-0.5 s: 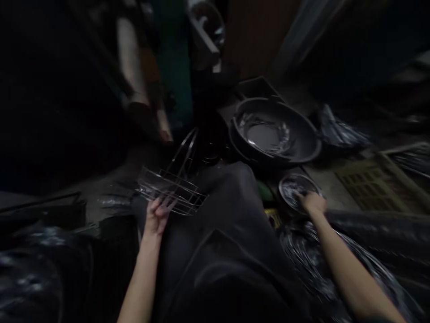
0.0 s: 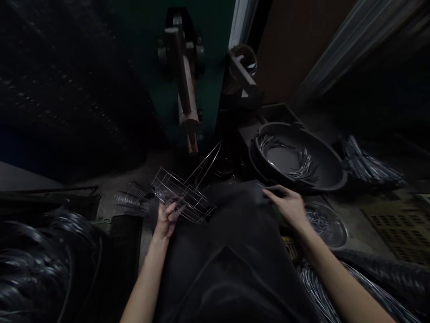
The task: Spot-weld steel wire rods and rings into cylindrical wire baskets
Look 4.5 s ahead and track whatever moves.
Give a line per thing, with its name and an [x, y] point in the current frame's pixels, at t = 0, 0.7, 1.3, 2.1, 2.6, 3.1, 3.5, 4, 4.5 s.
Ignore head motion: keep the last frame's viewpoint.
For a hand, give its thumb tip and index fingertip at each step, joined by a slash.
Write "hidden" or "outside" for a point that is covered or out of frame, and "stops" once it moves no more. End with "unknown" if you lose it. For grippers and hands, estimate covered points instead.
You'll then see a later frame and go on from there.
round wire basket with arched handle: [185, 191] [179, 196] [178, 195] [173, 192] [148, 239] hidden hidden hidden hidden
round wire basket frame: hidden hidden hidden hidden hidden hidden [140, 201] [111, 202] hidden
short steel wire piece: [261, 188] [200, 160] [196, 155] [195, 149] [184, 179] hidden hidden hidden hidden
left hand: [174, 203]/[169, 192] [164, 204]/[162, 196] [161, 199]/[160, 195] [154, 194]/[156, 194] [130, 247]/[138, 228] unknown
right hand: [265, 190]/[265, 191] [199, 162]/[203, 163] [195, 157]/[201, 159] [211, 161]/[213, 164] [258, 197]/[259, 195] [246, 202]/[247, 201] [244, 217]/[244, 210] [230, 210]/[228, 202] [287, 164]/[284, 161]

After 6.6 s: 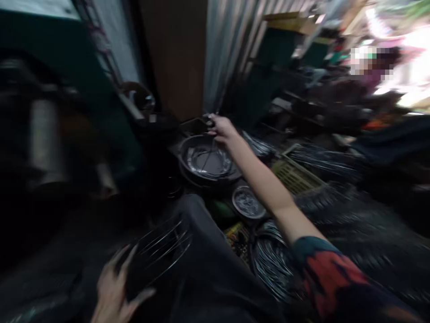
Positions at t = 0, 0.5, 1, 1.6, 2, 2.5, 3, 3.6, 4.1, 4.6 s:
round wire basket frame: [160, 254] [139, 276] [139, 278] [138, 279] [138, 280] [150, 265] [131, 239] [119, 230] [111, 228] [117, 225]
arched steel handle wires: [210, 142] [128, 192] [112, 236] [132, 222] [127, 218] [136, 231] [115, 204] [110, 206] [105, 205] [120, 199]
left hand: [147, 284]/[131, 249] [146, 234]/[164, 226] unknown
right hand: [204, 114]/[200, 121] [127, 170]/[118, 175] [114, 225]/[109, 217] [134, 189]/[136, 171] [130, 214]/[139, 199] [114, 237]/[128, 234] [95, 205]/[109, 200] [78, 194]/[101, 187] [76, 190]/[99, 183] [97, 173]/[109, 181]

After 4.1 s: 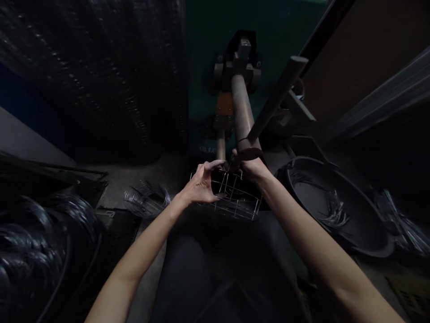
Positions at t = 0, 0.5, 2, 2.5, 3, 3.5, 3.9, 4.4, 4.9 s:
round wire basket frame: [232, 195] [233, 196] [231, 212] [273, 312] [247, 265] [240, 262] [244, 240] [242, 204] [235, 193]
arched steel handle wires: [232, 172] [239, 175] [242, 175] [278, 189] [241, 200] [243, 209] [243, 189] [242, 170] [235, 165]
left hand: [225, 196]/[222, 161] [224, 196]/[217, 156] [219, 223]/[224, 191] [218, 228]/[216, 195] [259, 222]/[261, 221] [230, 273]/[229, 231] [231, 255]/[222, 216] [231, 213]/[213, 176] [228, 198]/[208, 161]
right hand: [227, 149]/[236, 152] [241, 144]/[241, 155] [249, 156]/[251, 161] [330, 237]/[317, 227] [250, 192]/[245, 189] [235, 224]/[236, 223] [233, 198]/[239, 198] [231, 163]/[241, 164] [226, 157]/[235, 156]

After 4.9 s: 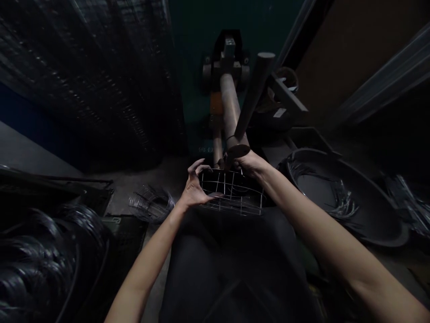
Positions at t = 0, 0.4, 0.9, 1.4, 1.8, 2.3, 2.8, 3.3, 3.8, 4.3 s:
round wire basket frame: [232, 191] [231, 191] [222, 189] [219, 187] [238, 214] [245, 236] outside [249, 302] outside [254, 309]
arched steel handle wires: [230, 163] [233, 166] [224, 163] [223, 160] [252, 175] [247, 222] [250, 215] [228, 187] [227, 181] [226, 170]
left hand: [224, 197]/[202, 161] [222, 197]/[200, 161] [211, 194]/[188, 159] [207, 194]/[189, 157] [216, 239]/[219, 207] [225, 240]/[229, 239] [235, 210]/[231, 219] [211, 197]/[212, 188] [211, 186]/[213, 178] [212, 176]/[212, 173]
right hand: [221, 156]/[230, 154] [228, 148]/[236, 152] [220, 148]/[230, 149] [221, 145]/[229, 146] [243, 186]/[243, 192] [280, 220]/[264, 206] [278, 229]/[264, 217] [253, 198]/[244, 183] [252, 190]/[237, 175] [250, 179]/[238, 167]

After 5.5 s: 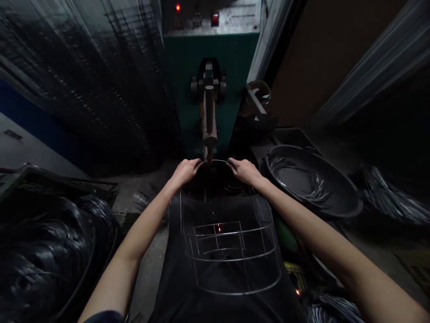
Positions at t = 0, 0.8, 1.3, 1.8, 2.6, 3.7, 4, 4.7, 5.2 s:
round wire basket frame: [232, 256] [233, 259] [216, 219] [203, 191] [187, 191] [187, 192] [187, 191] [188, 191] [184, 186]
arched steel handle wires: [215, 161] [246, 172] [237, 171] [228, 170] [207, 171] [206, 171] [205, 170] [208, 169] [199, 167]
short steel wire piece: hidden hidden hidden hidden [218, 168] [211, 164] [211, 163] [210, 163] [207, 158]
left hand: [202, 164]/[201, 167] [201, 223]/[209, 233] unknown
right hand: [226, 165]/[227, 165] [285, 201]/[275, 203] [330, 242]/[335, 242] [324, 224]/[324, 226] [218, 167]/[221, 172] [212, 165]/[215, 167] [213, 165]/[216, 167] [218, 164]/[221, 167] [212, 170]/[213, 173]

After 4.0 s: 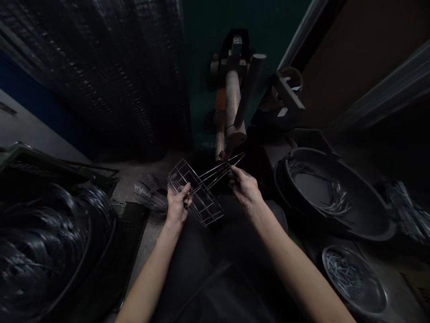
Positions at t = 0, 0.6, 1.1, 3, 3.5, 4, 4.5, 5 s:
arched steel handle wires: [220, 170] [223, 170] [213, 166] hidden [232, 175] [224, 175] [222, 176] [219, 173]
short steel wire piece: hidden hidden hidden hidden [247, 178] [234, 171] [230, 167] [226, 162]
left hand: [191, 184]/[178, 178] [191, 181]/[179, 177] [187, 176]/[175, 171] unknown
right hand: [229, 165]/[234, 168] [237, 165]/[239, 168] [233, 174]/[232, 176] [358, 266]/[352, 259] [246, 181]/[245, 185] [234, 171]/[237, 175] [229, 168]/[234, 172] [227, 164]/[232, 168]

